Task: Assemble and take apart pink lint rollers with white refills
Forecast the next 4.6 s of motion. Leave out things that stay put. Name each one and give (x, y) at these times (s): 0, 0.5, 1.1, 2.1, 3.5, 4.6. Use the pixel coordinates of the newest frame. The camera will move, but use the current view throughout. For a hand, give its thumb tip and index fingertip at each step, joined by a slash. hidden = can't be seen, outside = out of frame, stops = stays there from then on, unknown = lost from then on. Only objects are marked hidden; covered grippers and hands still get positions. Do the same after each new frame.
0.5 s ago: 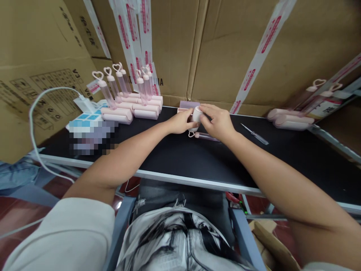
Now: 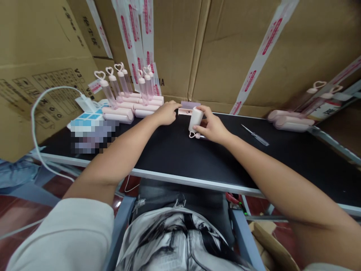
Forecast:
white refill roll: (195, 120) (202, 114) (213, 106) (214, 109) (202, 126) (208, 118)
round pink end cap: (197, 109) (199, 112) (200, 117) hidden hidden hidden
pink roller frame: (185, 111) (188, 116) (198, 99) (208, 97) (194, 133) (203, 114)
left hand: (175, 114)/(183, 106) (186, 114)/(182, 110) (192, 103)/(194, 100) (205, 105)/(205, 100) (212, 105)/(207, 110) (203, 101)/(210, 110)

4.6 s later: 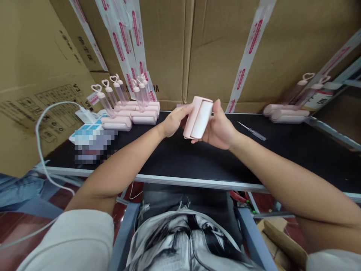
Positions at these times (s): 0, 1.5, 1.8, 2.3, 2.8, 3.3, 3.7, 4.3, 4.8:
white refill roll: (202, 120) (169, 104) (173, 105) (174, 107) (175, 106) (178, 106) (186, 112) (200, 100) (200, 101)
pink roller frame: (192, 117) (176, 108) (180, 111) (180, 113) (181, 112) (184, 114) (190, 121) (205, 109) (204, 109)
clear handle with heart top: hidden (192, 119) (192, 120) (192, 122) (193, 122) (195, 124) (208, 139) (215, 125) (215, 125)
left hand: (194, 104)/(203, 111) (179, 91)/(176, 102) (183, 97)/(179, 106) (184, 102)/(181, 104) (187, 102)/(182, 103) (191, 105)/(185, 105) (195, 107)/(189, 112) (189, 101)/(187, 109) (190, 104)/(182, 106)
right hand: (210, 98)/(185, 116) (197, 126)/(192, 118) (197, 123)/(191, 122) (194, 122)/(191, 128) (193, 120)/(192, 126) (194, 122)/(192, 128) (189, 127)/(194, 133) (207, 112)/(201, 117) (207, 112)/(202, 118)

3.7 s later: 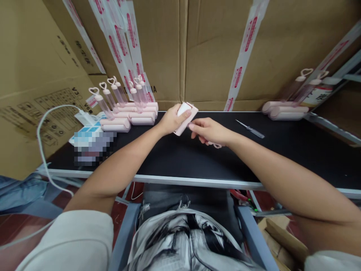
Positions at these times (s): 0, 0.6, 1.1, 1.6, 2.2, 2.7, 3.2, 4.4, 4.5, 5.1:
white refill roll: (183, 112) (197, 99) (196, 100) (198, 98) (198, 97) (199, 96) (203, 88) (189, 108) (190, 109) (190, 112)
pink roller frame: (187, 120) (201, 108) (201, 108) (202, 106) (202, 104) (203, 104) (208, 97) (196, 113) (196, 114) (194, 119)
clear handle with heart top: (205, 138) (212, 124) (212, 124) (212, 124) (211, 122) (212, 121) (213, 115) (208, 127) (208, 127) (210, 133)
translucent purple cover: (187, 109) (187, 109) (187, 109) (187, 109) (187, 109) (187, 109) (183, 110) (185, 100) (185, 101) (189, 111)
left hand: (192, 107)/(186, 111) (185, 101)/(184, 109) (185, 104)/(179, 106) (187, 106)/(181, 104) (185, 103)/(184, 106) (185, 102)/(183, 103) (185, 97)/(187, 99) (182, 107)/(176, 102) (183, 108)/(177, 103) (188, 116)/(188, 113)
right hand: (186, 126)/(192, 132) (203, 111)/(199, 116) (203, 111)/(200, 118) (202, 111)/(199, 116) (202, 110)/(201, 120) (202, 109)/(202, 119) (207, 103)/(206, 112) (194, 119)/(198, 126) (194, 119)/(198, 126) (194, 123)/(196, 129)

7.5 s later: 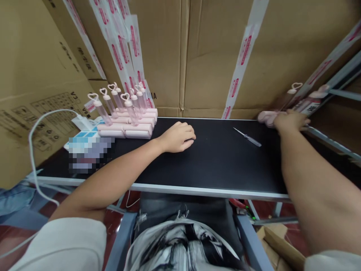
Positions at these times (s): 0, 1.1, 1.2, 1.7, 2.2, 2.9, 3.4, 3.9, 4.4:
translucent purple cover: hidden (187, 120) (186, 119) (187, 118) (185, 119) (179, 121) stops
pink roller frame with clear handle: (285, 123) (221, 107) (224, 105) (221, 108) (190, 118) (177, 115) (173, 115) (186, 116) (197, 127)
white refill roll: hidden (213, 114) (215, 113) (213, 116) (179, 115) (169, 111) (167, 110) (179, 118) (189, 128)
pink heart-shaped handle cap: (322, 91) (252, 100) (258, 96) (255, 94) (236, 105) (211, 120) (194, 144) (198, 145) (201, 145)
left hand: (193, 142)/(194, 141) (187, 131)/(184, 115) (185, 128)/(183, 111) (187, 120)/(185, 109) (192, 122)/(182, 108) (184, 111)/(173, 107) (177, 115)/(169, 107) (183, 127)/(182, 112) (183, 133)/(193, 120)
right hand: (282, 112)/(276, 111) (227, 100)/(224, 108) (228, 99)/(223, 105) (222, 102)/(217, 105) (207, 119)/(205, 116) (209, 119)/(205, 118) (189, 148)/(193, 145) (191, 143)/(191, 136) (198, 135)/(197, 124)

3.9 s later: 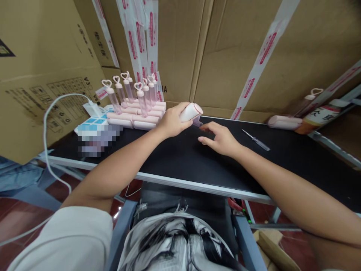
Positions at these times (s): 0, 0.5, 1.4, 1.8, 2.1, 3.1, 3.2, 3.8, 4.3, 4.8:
pink roller frame with clear handle: (198, 110) (208, 123) (214, 132) (217, 126) (223, 124) (224, 135) (225, 137) (239, 135) stops
white refill roll: (189, 113) (198, 124) (200, 131) (201, 126) (203, 123) (194, 118) (195, 121) (201, 120) (200, 121) (195, 133)
round pink end cap: hidden hidden hidden (209, 125) (210, 122) hidden hidden (215, 124) (216, 124) (207, 133)
left hand: (191, 122)/(193, 107) (191, 128)/(202, 116) (197, 132)/(206, 126) (201, 133)/(208, 120) (204, 130)/(207, 115) (193, 130)/(191, 117) (192, 131)/(189, 116) (199, 121)/(184, 110) (201, 118)/(183, 111) (189, 140)/(180, 130)
right hand: (198, 139)/(198, 132) (207, 131)/(207, 120) (208, 140)/(212, 137) (214, 132)/(212, 128) (213, 126)/(210, 123) (232, 127)/(228, 127) (232, 130)/(229, 131) (213, 130)/(207, 120) (212, 128)/(207, 121) (209, 136)/(200, 132)

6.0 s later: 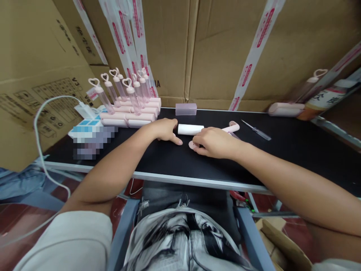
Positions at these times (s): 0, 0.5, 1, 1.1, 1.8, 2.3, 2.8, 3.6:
pink roller frame with clear handle: (231, 128) (231, 128) (231, 128) (231, 128) (231, 128) (231, 128) (231, 128) (208, 119)
white refill roll: (191, 129) (190, 129) (196, 130) (198, 131) (171, 108) (171, 109) (171, 106) (170, 103)
left hand: (180, 145)/(175, 131) (185, 129)/(176, 129) (190, 123)/(183, 125) (190, 123)/(186, 124) (172, 97)/(170, 94) (170, 100)/(171, 96) (173, 98)/(171, 92) (202, 109)/(203, 118)
right hand: (194, 146)/(201, 148) (197, 137)/(199, 137) (206, 125)/(203, 127) (208, 123)/(205, 125) (199, 111)/(196, 104) (196, 110)/(193, 105) (201, 111)/(198, 107) (215, 128)/(213, 126)

